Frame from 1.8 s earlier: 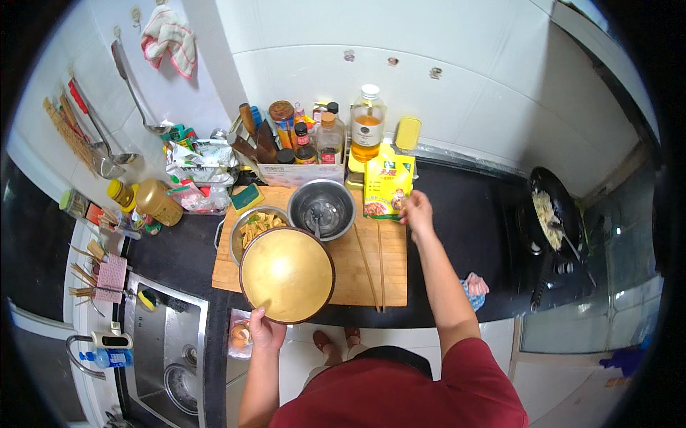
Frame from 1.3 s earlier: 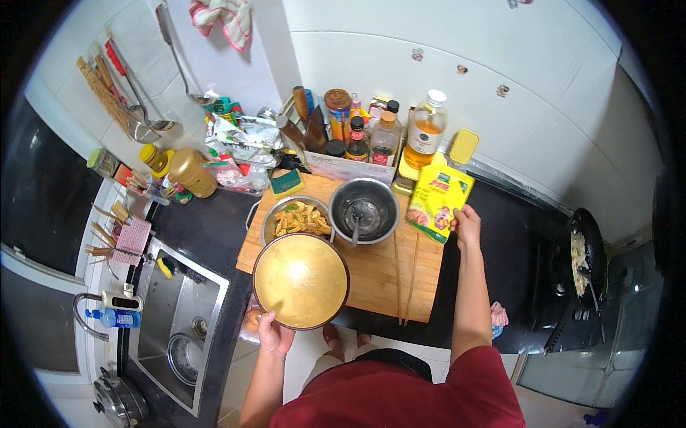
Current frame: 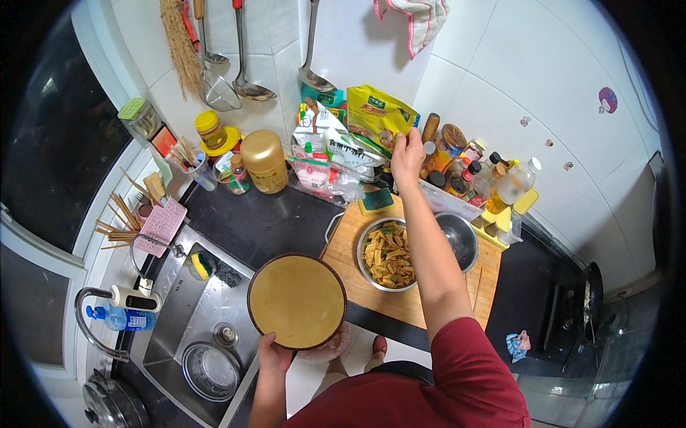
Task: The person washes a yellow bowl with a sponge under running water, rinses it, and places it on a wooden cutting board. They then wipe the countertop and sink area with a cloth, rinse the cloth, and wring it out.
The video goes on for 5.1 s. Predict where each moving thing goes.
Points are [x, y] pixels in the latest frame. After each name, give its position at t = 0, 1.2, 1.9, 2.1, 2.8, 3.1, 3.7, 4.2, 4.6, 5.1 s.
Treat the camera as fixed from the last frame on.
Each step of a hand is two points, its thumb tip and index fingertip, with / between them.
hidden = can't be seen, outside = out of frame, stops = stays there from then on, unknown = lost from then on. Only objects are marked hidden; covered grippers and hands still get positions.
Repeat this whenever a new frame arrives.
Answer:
yellow bowl with brown rim: [297, 302] [333, 298] [221, 358] [205, 350] [178, 376] [187, 367] [194, 369] [199, 357] [199, 355] [203, 345]
yellow seasoning packet: [379, 120] [371, 132] stops
yellow sponge: [200, 264] [200, 264] [200, 264] [200, 264] [200, 264] [200, 264] [200, 264] [200, 264] [205, 259] [208, 252]
round steel basin: [211, 371] [211, 371] [211, 371] [211, 371] [211, 371] [211, 371] [219, 368] [165, 348] stops
cream faucet lever: [146, 285] [146, 285] [146, 285] [146, 285] [150, 279] [154, 276] [160, 277] stops
left hand: [271, 333]/[279, 312] [307, 332]/[314, 309] [214, 387]/[217, 366] [197, 376]/[203, 360] [178, 397]/[182, 386] [188, 389]/[192, 378] [196, 391]/[200, 380] [198, 377]/[202, 367] [198, 376]/[203, 365] [201, 368]/[205, 358]
right hand: [401, 134]/[402, 135] [418, 300]/[421, 293] [328, 310]/[331, 303] [282, 332]/[282, 322] [158, 297]/[149, 287] [170, 299]/[160, 292] [239, 348]/[240, 337] [217, 305]/[213, 293] [209, 260]/[215, 250] [212, 249]/[218, 244]

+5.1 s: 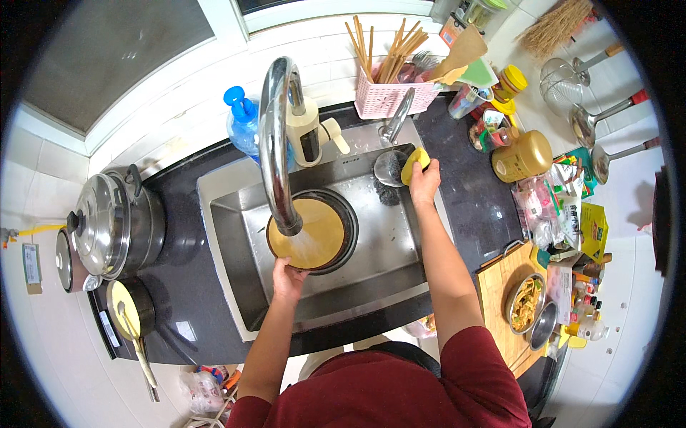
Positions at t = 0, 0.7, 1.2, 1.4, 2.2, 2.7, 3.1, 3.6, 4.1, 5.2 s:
yellow bowl with brown rim: [307, 232] [328, 234] [327, 235] [308, 234] [312, 251] [292, 231] [297, 217] [305, 219] [307, 223] [299, 223]
yellow sponge: [414, 164] [304, 212] [301, 221] [304, 260] [308, 215] hidden hidden hidden hidden hidden
left hand: [286, 256]/[291, 245] [292, 240]/[300, 234] [291, 242]/[299, 237] [275, 237]/[286, 232] [297, 248]/[291, 231] [267, 246]/[268, 227] [289, 240]/[288, 236] [293, 240]/[297, 239] [290, 241]/[295, 238] [280, 251]/[271, 234]
right hand: [417, 163]/[424, 164] [306, 224]/[308, 217] [294, 234]/[292, 222] [309, 263]/[297, 252] [308, 220]/[304, 210] [319, 222]/[324, 211] [330, 225]/[335, 214] [332, 232]/[335, 216] [333, 235]/[333, 222] [359, 216]/[360, 221]

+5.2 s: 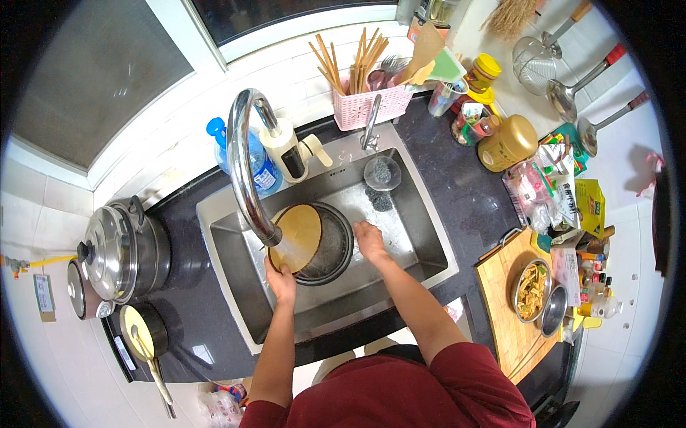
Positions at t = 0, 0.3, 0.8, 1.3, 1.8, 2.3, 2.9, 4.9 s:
yellow bowl with brown rim: [296, 238] [299, 240] [308, 238] [308, 243] [312, 244] [312, 245] [327, 244] [294, 237]
steel wool scrubber: [382, 174] [382, 174] [382, 174] [377, 169] [375, 171] [375, 179] [298, 235] [315, 265]
left hand: [281, 265]/[271, 250] [284, 266]/[275, 251] [302, 262]/[299, 256] [305, 267]/[301, 261] [308, 270]/[304, 262] [310, 273]/[307, 264] [312, 269]/[313, 261] [297, 265]/[286, 257]
right hand: [354, 224]/[356, 230] [361, 224]/[365, 227] [427, 165]/[441, 148] [372, 175]/[382, 168] [373, 175]/[375, 173] [376, 192]/[384, 188] [305, 246]/[302, 238] [312, 247]/[315, 248]

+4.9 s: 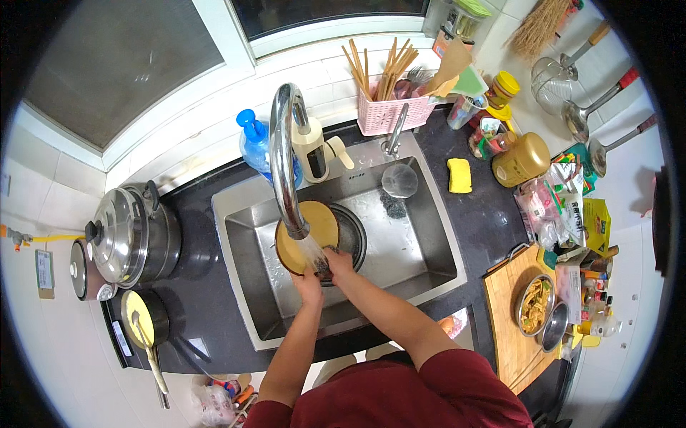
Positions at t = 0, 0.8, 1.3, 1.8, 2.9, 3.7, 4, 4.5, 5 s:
yellow bowl with brown rim: [308, 236] [312, 225] [338, 244] [322, 241] [326, 250] [316, 227] [322, 225] [323, 230] [331, 240]
steel wool scrubber: [326, 265] [337, 243] [322, 227] [316, 263] [335, 212] [341, 261] [336, 267] [351, 249] [365, 231]
left hand: [308, 264]/[297, 256] [302, 249]/[297, 241] [330, 271]/[323, 256] [318, 273]/[315, 259] [297, 260]/[298, 247] [327, 252]/[333, 249] [321, 248]/[327, 245] [325, 257]/[313, 250] [332, 277]/[334, 263]
right hand: [324, 248]/[327, 249] [334, 239]/[341, 235] [329, 239]/[326, 223] [321, 262]/[317, 255] [335, 225]/[331, 211] [344, 245]/[351, 231] [338, 245]/[345, 233] [347, 247]/[354, 234] [354, 231]/[355, 231]

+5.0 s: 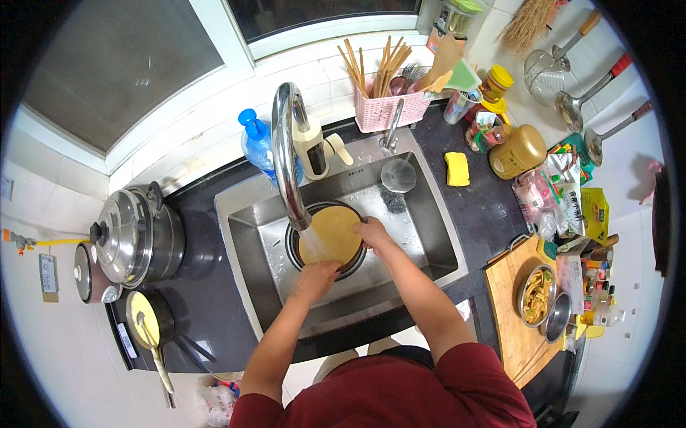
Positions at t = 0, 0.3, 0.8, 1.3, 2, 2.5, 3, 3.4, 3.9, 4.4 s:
yellow bowl with brown rim: [330, 236] [325, 237] [303, 240] [311, 244] [314, 242] [340, 243] [323, 241] [340, 239] [332, 235] [327, 239]
yellow sponge: [457, 168] [457, 168] [457, 168] [457, 168] [457, 168] [457, 168] [457, 168] [457, 168] [454, 165] [411, 169]
steel wool scrubber: [363, 227] [359, 227] [353, 227] [347, 228] [357, 216] [311, 245] [356, 209] [391, 181] [394, 175] [394, 175]
left hand: [333, 272]/[334, 258] [306, 245]/[313, 242] [301, 247]/[305, 243] [331, 274]/[331, 269] [309, 266]/[309, 257] [325, 270]/[329, 261] [310, 262]/[306, 248] [321, 261]/[323, 254] [323, 263]/[324, 257] [318, 265]/[319, 259]
right hand: [352, 226]/[354, 226] [310, 245]/[312, 227] [328, 253]/[332, 238] [339, 234]/[347, 221] [350, 219]/[352, 215] [319, 250]/[312, 241] [335, 259]/[329, 256] [393, 188]/[394, 180] [452, 177]/[469, 165] [422, 174]/[423, 157]

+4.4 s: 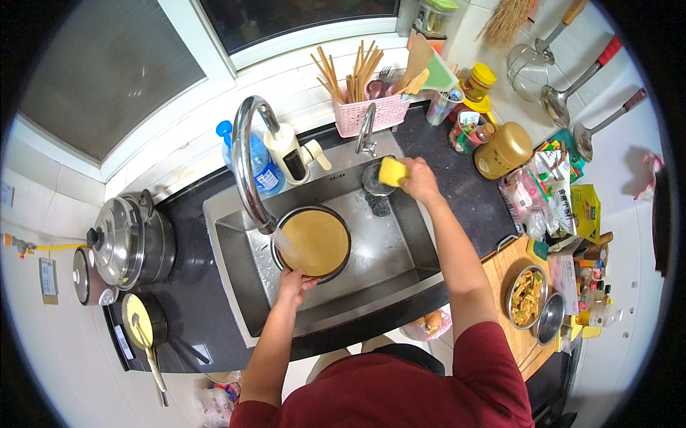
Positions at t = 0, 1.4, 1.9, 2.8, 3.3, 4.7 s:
yellow bowl with brown rim: [313, 243] [303, 252] [321, 260] [385, 297] [481, 332] [523, 368]
left hand: [304, 269]/[305, 262] [287, 274]/[280, 255] [284, 264]/[290, 245] [328, 274]/[342, 260] [452, 301]/[463, 273] [469, 298]/[470, 293]
right hand: [406, 178]/[406, 160] [320, 158]/[324, 145] [354, 257]/[349, 234] [398, 282]/[403, 265] [486, 335]/[492, 321] [470, 348]/[465, 346]

